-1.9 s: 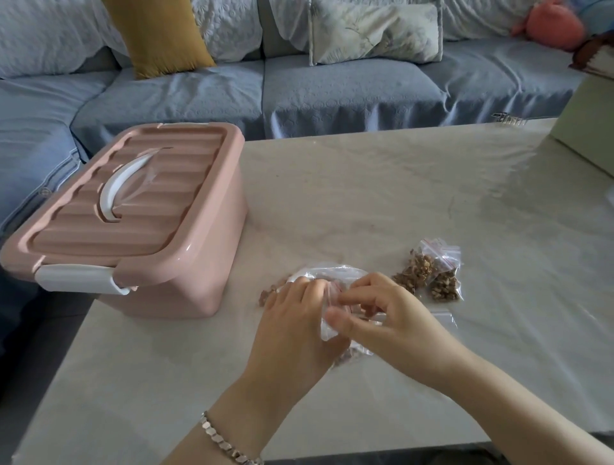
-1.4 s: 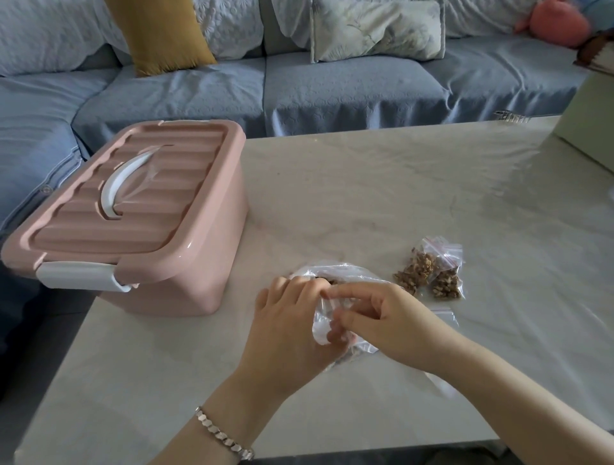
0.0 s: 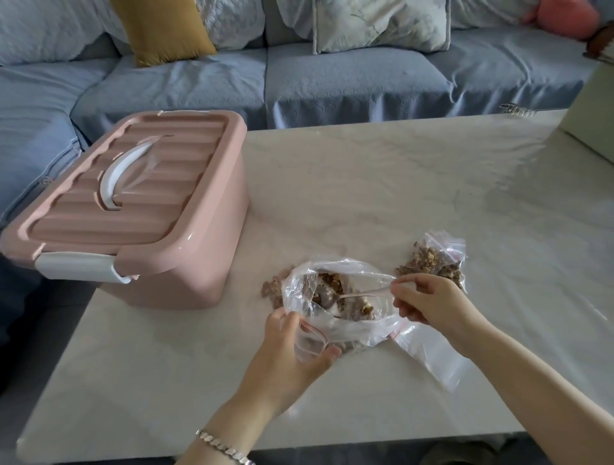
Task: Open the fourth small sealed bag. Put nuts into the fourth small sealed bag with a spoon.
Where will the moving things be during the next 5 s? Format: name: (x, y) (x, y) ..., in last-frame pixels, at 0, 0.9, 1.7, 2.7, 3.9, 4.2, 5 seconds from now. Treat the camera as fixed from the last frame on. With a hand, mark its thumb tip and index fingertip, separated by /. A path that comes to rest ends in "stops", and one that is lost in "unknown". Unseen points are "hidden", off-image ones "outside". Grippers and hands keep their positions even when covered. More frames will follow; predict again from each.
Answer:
small clear zip bag: (309, 347) (299, 316) (306, 328) (338, 299) (298, 333) (307, 352) (316, 326)
metal spoon: (365, 293) (363, 303) (369, 333) (438, 260) (419, 287) (395, 304) (393, 322)
large clear plastic bag of nuts: (340, 303) (340, 303) (347, 307) (350, 310) stops
left hand: (341, 350)/(318, 330) (325, 322)/(314, 312) (337, 332)/(322, 320) (368, 300)/(337, 284) (323, 319)/(295, 315) (338, 330)/(309, 333) (341, 308)/(320, 305)
right hand: (390, 286)/(387, 288) (386, 315)/(370, 304) (390, 335)/(375, 334) (493, 237)/(474, 249) (445, 272)/(437, 281) (429, 310)/(404, 300) (421, 314)/(404, 321)

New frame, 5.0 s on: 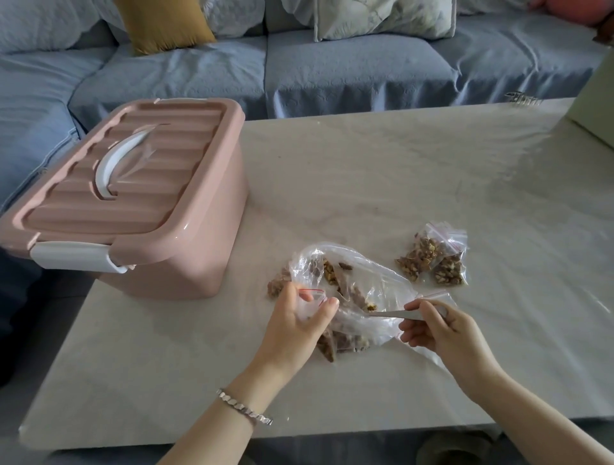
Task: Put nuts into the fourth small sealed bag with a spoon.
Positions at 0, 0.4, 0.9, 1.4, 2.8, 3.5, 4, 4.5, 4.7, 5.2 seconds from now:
small clear zip bag: (314, 316) (298, 285) (348, 293) (357, 290) (285, 289) (351, 287) (346, 288) (286, 321) (301, 340) (320, 313)
metal spoon: (391, 314) (406, 285) (440, 244) (420, 248) (398, 292) (431, 243) (413, 264) (400, 285) (387, 302) (391, 310)
left hand: (339, 298)/(318, 296) (331, 286)/(293, 270) (376, 287)/(343, 272) (385, 287)/(348, 270) (318, 289)/(285, 264) (377, 278)/(348, 270) (374, 280)/(347, 274) (313, 312)/(285, 308) (325, 321)/(300, 320) (341, 304)/(322, 301)
right hand: (420, 305)/(403, 312) (451, 276)/(434, 284) (498, 211)/(481, 227) (447, 224)/(428, 243) (446, 288)/(426, 292) (484, 207)/(462, 229) (453, 244)/(427, 255) (439, 284)/(410, 282) (431, 304)/(404, 297) (424, 298)/(407, 306)

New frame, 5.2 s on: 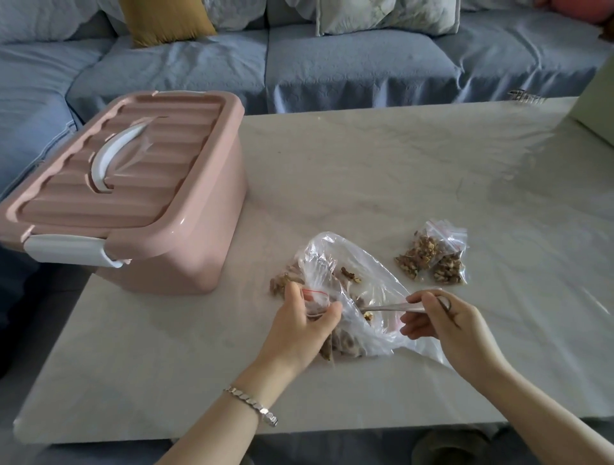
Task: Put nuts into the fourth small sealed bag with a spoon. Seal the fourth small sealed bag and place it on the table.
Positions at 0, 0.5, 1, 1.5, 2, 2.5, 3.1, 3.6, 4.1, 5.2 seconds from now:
small clear zip bag: (318, 311) (293, 295) (336, 282) (327, 283) (312, 261) (364, 276) (422, 243) (406, 246) stops
small clear zip bag: hidden hidden hidden hidden hidden hidden hidden (447, 331) (446, 329) (363, 289)
metal spoon: (390, 308) (420, 277) (432, 241) (414, 262) (398, 301) (392, 301) (385, 302) (385, 302) (385, 302) hidden
left hand: (339, 301)/(320, 298) (323, 288)/(289, 277) (363, 270)/(328, 260) (359, 273)/(330, 263) (354, 258)/(306, 252) (400, 278)/(352, 268) (361, 278)/(330, 238) (327, 290)/(317, 264) (324, 278)/(322, 261) (371, 313)/(359, 275)
right hand: (423, 297)/(405, 304) (471, 268)/(450, 274) (501, 201)/(470, 227) (473, 244)/(432, 259) (435, 294)/(420, 299) (387, 285)/(387, 269) (436, 236)/(435, 238) (427, 240)/(432, 246) (441, 326)/(457, 312) (376, 303)/(368, 310)

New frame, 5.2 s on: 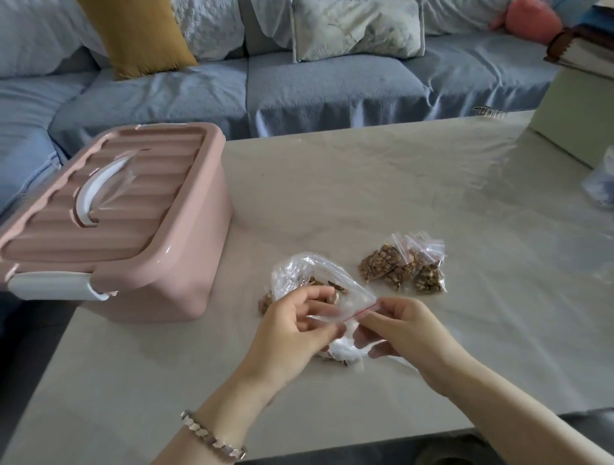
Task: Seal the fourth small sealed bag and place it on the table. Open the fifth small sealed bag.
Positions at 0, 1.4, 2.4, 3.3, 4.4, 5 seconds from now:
small clear zip bag: (343, 305) (322, 297) (331, 317) (327, 326) (287, 306) (272, 301)
left hand: (353, 327)/(340, 291) (328, 307)/(339, 323) (314, 324)/(317, 346) (344, 336)/(325, 311) (312, 303)/(294, 303) (292, 300)/(276, 297)
right hand: (358, 317)/(351, 325) (322, 335)/(330, 322) (352, 316)/(352, 315) (314, 338)/(302, 330) (391, 318)/(391, 323) (399, 317)/(400, 322)

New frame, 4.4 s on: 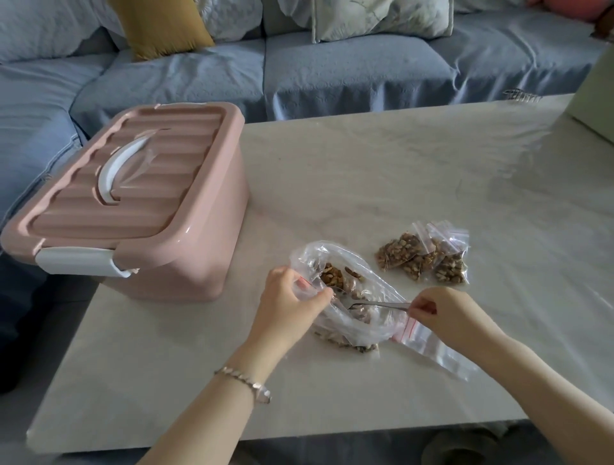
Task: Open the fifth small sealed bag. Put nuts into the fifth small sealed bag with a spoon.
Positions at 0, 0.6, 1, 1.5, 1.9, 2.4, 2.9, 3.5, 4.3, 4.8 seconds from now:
small clear zip bag: (306, 290) (290, 285) (305, 282) (307, 283) (280, 286) (292, 293) (334, 292) (344, 295) (303, 291) (308, 330)
metal spoon: (389, 305) (383, 301) (396, 288) (393, 291) (360, 313) (397, 296) (440, 262) (416, 261) (420, 229) (392, 297)
large clear plastic bag of nuts: (347, 297) (342, 300) (362, 299) (361, 299) (339, 303) (345, 304) stops
left hand: (331, 289)/(312, 288) (310, 285)/(294, 282) (333, 278)/(320, 278) (335, 276)/(319, 278) (309, 276)/(301, 278) (320, 296)/(288, 273) (367, 300)/(337, 284) (377, 306)/(343, 281) (342, 289)/(305, 275) (341, 319)/(306, 308)
right hand: (410, 308)/(411, 313) (419, 307)/(420, 312) (436, 289)/(415, 288) (426, 312)/(405, 296) (382, 320)/(365, 320) (431, 294)/(414, 296) (492, 245)/(471, 254) (454, 233)/(438, 249) (462, 197)/(437, 214) (426, 301)/(406, 299)

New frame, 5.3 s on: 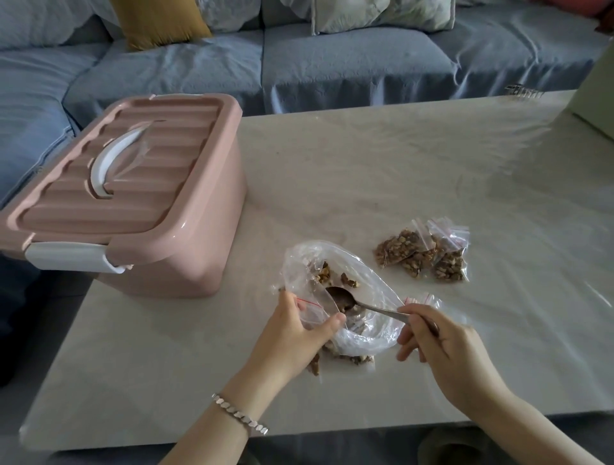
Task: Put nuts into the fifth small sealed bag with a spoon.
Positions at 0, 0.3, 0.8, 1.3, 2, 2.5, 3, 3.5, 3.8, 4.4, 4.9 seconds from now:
small clear zip bag: (312, 324) (311, 312) (292, 304) (338, 280) (342, 292) (293, 322) (312, 309) (298, 309) (304, 308) (294, 300) (322, 278)
metal spoon: (382, 311) (379, 312) (392, 308) (434, 272) (404, 256) (409, 295) (388, 319) (393, 318) (381, 306) (373, 321) (416, 300)
left hand: (342, 309)/(310, 303) (336, 298)/(309, 291) (321, 295)/(292, 287) (372, 281)/(332, 265) (374, 295)/(338, 275) (327, 314)/(297, 306) (335, 290)/(313, 290) (319, 292)/(298, 289) (330, 294)/(308, 291) (316, 280)/(299, 280) (367, 282)/(325, 260)
right hand: (410, 317)/(392, 315) (406, 314)/(387, 316) (426, 305)/(406, 307) (492, 261)/(469, 270) (432, 223)/(417, 250) (441, 287)/(427, 297) (423, 319)/(403, 323) (437, 316)/(417, 321) (413, 302)/(393, 307) (402, 322)/(382, 325) (459, 299)/(436, 305)

